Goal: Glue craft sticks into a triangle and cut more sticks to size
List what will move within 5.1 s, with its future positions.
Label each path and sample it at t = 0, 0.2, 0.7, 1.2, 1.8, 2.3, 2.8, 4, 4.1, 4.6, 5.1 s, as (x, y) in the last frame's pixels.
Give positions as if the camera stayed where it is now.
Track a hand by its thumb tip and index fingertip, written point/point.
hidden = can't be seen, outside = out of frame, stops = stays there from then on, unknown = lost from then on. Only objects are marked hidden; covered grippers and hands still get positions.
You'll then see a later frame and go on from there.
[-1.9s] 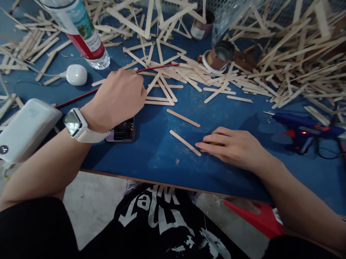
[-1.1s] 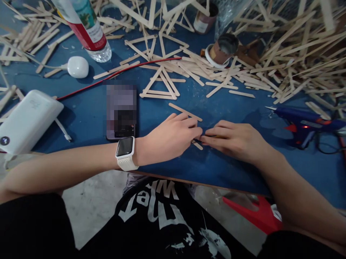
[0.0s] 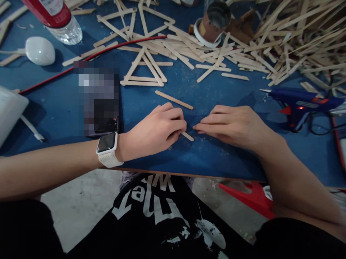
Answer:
left hand: (178, 127)/(180, 135) (179, 127)/(180, 135) (178, 126)/(180, 134) (179, 127)/(180, 135) (180, 126)/(188, 135) (179, 127)/(189, 134) (179, 127)/(190, 134) (178, 126)/(185, 136) (178, 126)/(186, 135) (179, 125)/(191, 132) (180, 127)/(190, 134)

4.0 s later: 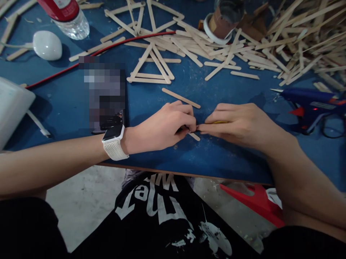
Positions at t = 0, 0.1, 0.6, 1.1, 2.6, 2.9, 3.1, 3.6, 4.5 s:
yellow utility knife: (219, 123) (223, 121) hidden hidden (230, 116) (230, 116) (230, 116) (230, 116) (218, 114)
left hand: (184, 126)/(191, 135) (184, 125)/(192, 134) (185, 124)/(197, 131) (186, 126)/(197, 133) (185, 127)/(192, 134) (185, 126)/(192, 132) (186, 126)/(192, 132) (186, 126)/(191, 134) (183, 125)/(189, 133)
right hand: (207, 126)/(196, 130) (207, 129)/(195, 129) (217, 125)/(199, 128) (216, 127)/(199, 129) unknown

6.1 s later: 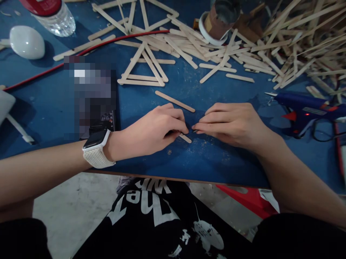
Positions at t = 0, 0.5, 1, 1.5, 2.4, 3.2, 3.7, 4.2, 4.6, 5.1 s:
yellow utility knife: hidden hidden hidden hidden hidden hidden hidden hidden (216, 122) (218, 130)
right hand: (199, 127)/(191, 130) (202, 127)/(194, 130) (202, 128)/(195, 129) (202, 128)/(194, 129) (197, 128)/(193, 129) (200, 127)/(189, 130) (193, 130)/(188, 131) (195, 129)/(190, 131) (209, 128)/(195, 130) (213, 129)/(198, 126)

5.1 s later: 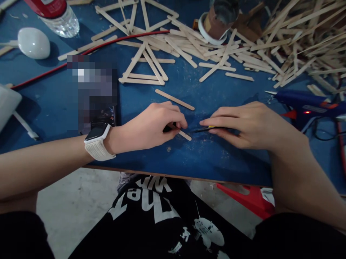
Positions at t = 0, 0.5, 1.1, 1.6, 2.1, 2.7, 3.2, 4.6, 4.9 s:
yellow utility knife: (217, 128) (217, 128) (226, 132) (223, 131) (222, 126) (226, 124) (230, 134) (222, 122) (223, 122)
right hand: (212, 126)/(198, 124) (211, 128)/(194, 124) (226, 139)/(207, 129) (223, 138)/(207, 130) (226, 135)/(208, 120) (232, 139)/(220, 124) (225, 140)/(220, 128) (195, 128)/(188, 128) (197, 127)/(188, 131)

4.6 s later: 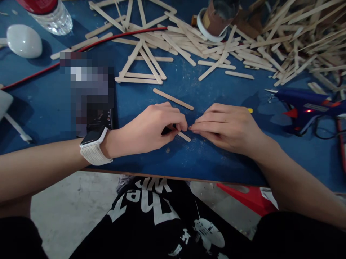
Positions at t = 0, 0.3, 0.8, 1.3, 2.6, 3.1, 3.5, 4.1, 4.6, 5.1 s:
yellow utility knife: (222, 122) (223, 122) (221, 122) hidden (221, 122) hidden hidden hidden (216, 120) (214, 123)
right hand: (195, 128)/(187, 128) (196, 127)/(187, 131) (190, 130)/(185, 134) (198, 127)/(186, 131) (197, 127)/(188, 132) (197, 130)/(191, 124) (202, 128)/(194, 130) (198, 128)/(191, 130) (203, 125)/(197, 125) (195, 127)/(190, 130)

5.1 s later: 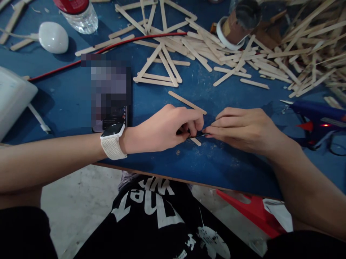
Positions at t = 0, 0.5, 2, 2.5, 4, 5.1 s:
right hand: (207, 132)/(202, 134) (216, 131)/(210, 134) (211, 131)/(206, 134) (215, 132)/(209, 134) (217, 130)/(209, 133) (213, 129)/(207, 130)

